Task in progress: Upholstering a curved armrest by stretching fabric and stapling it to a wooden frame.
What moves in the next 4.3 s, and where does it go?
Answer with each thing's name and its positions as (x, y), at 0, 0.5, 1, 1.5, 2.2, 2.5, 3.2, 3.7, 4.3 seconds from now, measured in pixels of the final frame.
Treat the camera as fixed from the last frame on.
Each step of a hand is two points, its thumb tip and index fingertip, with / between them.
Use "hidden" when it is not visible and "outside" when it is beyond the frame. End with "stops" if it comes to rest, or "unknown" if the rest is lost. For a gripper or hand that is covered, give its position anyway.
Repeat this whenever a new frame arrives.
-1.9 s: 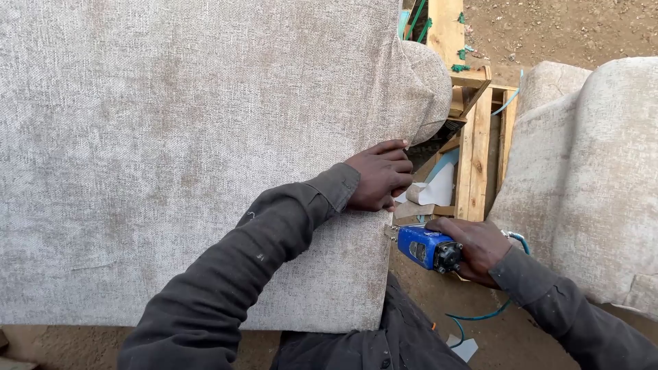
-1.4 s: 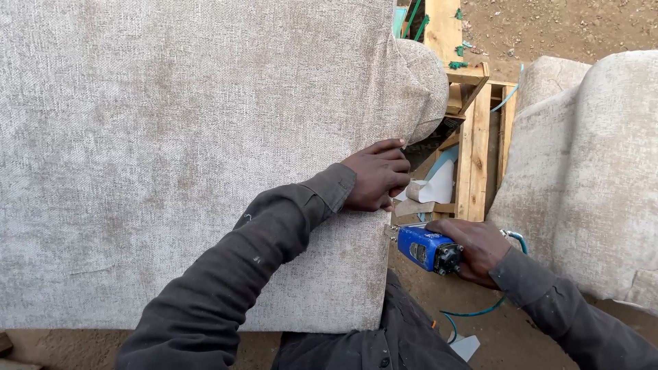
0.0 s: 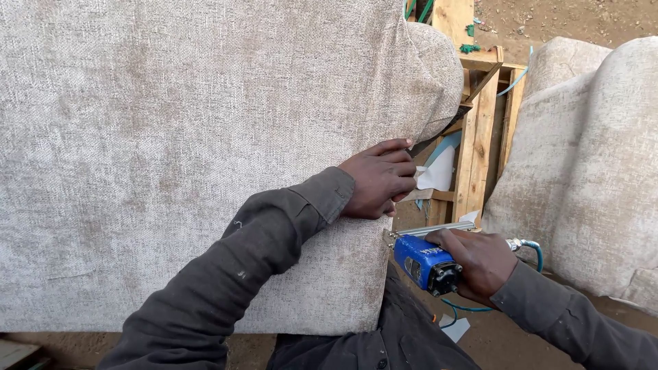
blue pneumatic staple gun: (425, 261) (423, 259) (447, 255) (425, 246) (427, 242) stops
left hand: (396, 214)/(392, 194) (395, 214)/(393, 194) (398, 214)/(396, 193) (400, 202)/(394, 166) (398, 196)/(390, 167) (399, 203)/(391, 168) stops
right hand: (445, 276)/(430, 240) (443, 271)/(429, 237) (460, 271)/(459, 237) (446, 257)/(431, 225) (447, 252)/(433, 220) (450, 250)/(434, 217) (445, 251)/(433, 215) stops

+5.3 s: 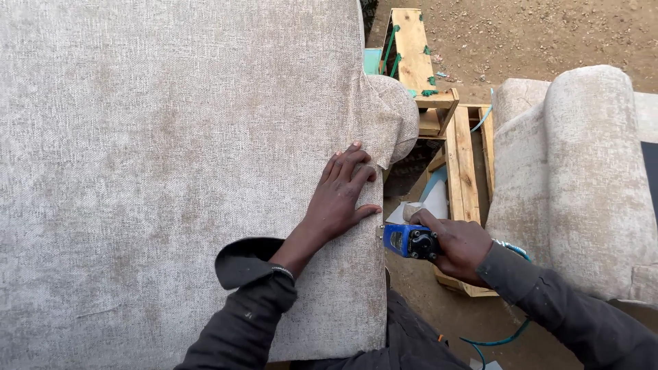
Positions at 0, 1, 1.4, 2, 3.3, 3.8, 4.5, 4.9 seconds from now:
blue pneumatic staple gun: (408, 241) (411, 221) (413, 220) (418, 221) (421, 223) (418, 223) (422, 215) (418, 209)
left hand: (382, 213)/(370, 183) (381, 231)/(374, 197) (380, 236)/(373, 197) (379, 238)/(373, 195) (378, 237)/(372, 194) (380, 236)/(373, 193) (379, 229)/(373, 194) (378, 230)/(373, 195)
right hand: (431, 256)/(415, 227) (427, 230)/(414, 210) (426, 233)/(415, 211) (434, 230)/(421, 209) (435, 231)/(423, 210) (434, 231)/(420, 210) (432, 222)/(425, 198) (429, 218)/(420, 194)

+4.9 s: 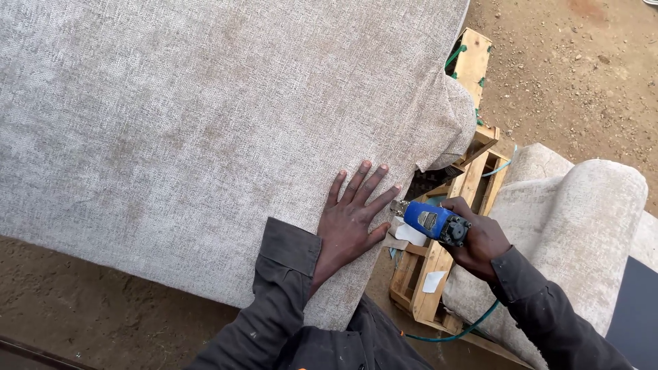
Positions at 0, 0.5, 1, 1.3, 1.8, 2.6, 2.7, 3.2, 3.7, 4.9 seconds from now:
blue pneumatic staple gun: (433, 221) (434, 220) (435, 224) (431, 226) (424, 226) (432, 225) (433, 225) (434, 226) (433, 227) (457, 283)
left hand: (388, 225)/(399, 189) (387, 224)/(399, 188) (388, 224)/(399, 188) (389, 223)/(400, 187) (389, 224)/(401, 188) (389, 222)/(400, 187) (389, 222)/(401, 187) (388, 223)/(400, 187) (390, 223)/(401, 187) (401, 214)/(400, 196)
right hand: (439, 234)/(441, 208) (440, 233)/(441, 208) (442, 236)/(442, 211) (446, 237)/(441, 212) (443, 239)/(435, 214) (441, 236)/(440, 211) (441, 237)/(440, 211) (443, 239)/(441, 212) (449, 240)/(441, 214) (443, 296)/(457, 274)

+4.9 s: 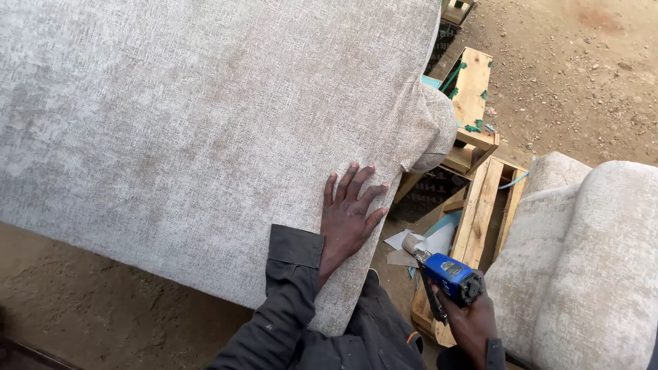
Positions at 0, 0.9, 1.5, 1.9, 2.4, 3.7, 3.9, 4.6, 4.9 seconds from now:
blue pneumatic staple gun: (450, 277) (532, 281) (528, 275) (516, 270) (495, 234) (432, 210) stops
left hand: (386, 208)/(384, 192) (380, 288)/(347, 268) (361, 290)/(301, 287) (353, 276)/(297, 260) (337, 252)/(278, 244) (385, 200)/(337, 177) (389, 200)/(336, 176) stops
right hand: (436, 290)/(451, 270) (525, 295)/(539, 275) (515, 289)/(534, 269) (505, 289)/(521, 260) (484, 252)/(500, 226) (438, 225)/(432, 189) (446, 225)/(433, 189) stops

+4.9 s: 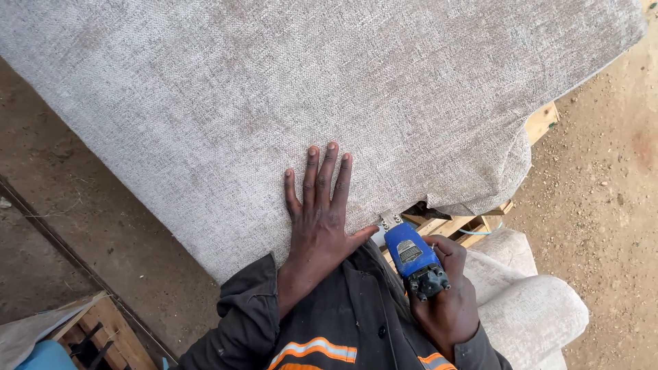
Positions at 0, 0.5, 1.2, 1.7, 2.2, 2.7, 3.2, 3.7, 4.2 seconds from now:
blue pneumatic staple gun: (412, 257) (434, 250) (424, 254) (422, 252) (441, 256) (472, 264) (472, 274) (462, 270) (459, 270)
left hand: (382, 223)/(349, 156) (385, 220)/(348, 156) (390, 212)/(350, 151) (392, 211)/(351, 150) (396, 207)/(354, 145) (420, 201)/(414, 193) (413, 190)/(417, 198) (421, 198)/(423, 192) (419, 194)/(417, 200)
right hand: (419, 283)/(430, 242) (413, 263)/(453, 238) (420, 273)/(443, 241) (425, 271)/(442, 238) (417, 266)/(459, 245) (447, 271)/(493, 253) (448, 281)/(489, 266) (443, 279)/(480, 259) (442, 281)/(476, 259)

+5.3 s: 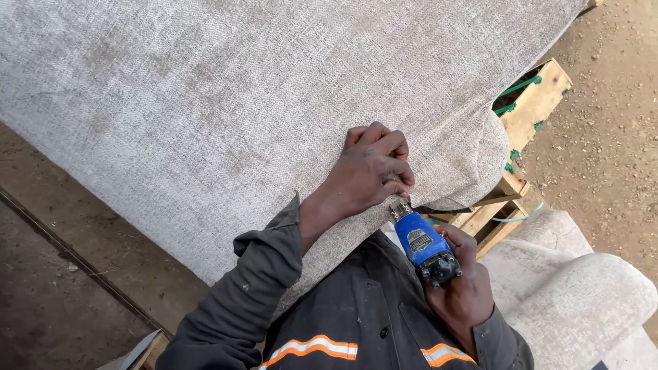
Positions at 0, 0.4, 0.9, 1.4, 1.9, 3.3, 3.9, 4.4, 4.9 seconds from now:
blue pneumatic staple gun: (424, 245) (422, 246) (427, 246) (432, 245) (429, 245) (511, 260) outside outside hidden
left hand: (410, 189)/(406, 188) (411, 191)/(404, 184) (411, 186)/(403, 183) (410, 187)/(404, 184) (412, 189)/(403, 183) (440, 204)/(436, 178) (470, 208)/(474, 163) (500, 198)/(486, 151) (497, 186)/(484, 161)
right hand: (427, 269)/(443, 229) (433, 273)/(441, 230) (435, 269)/(444, 230) (428, 263)/(453, 231) (433, 271)/(451, 232) (493, 268)/(528, 254) outside outside unknown

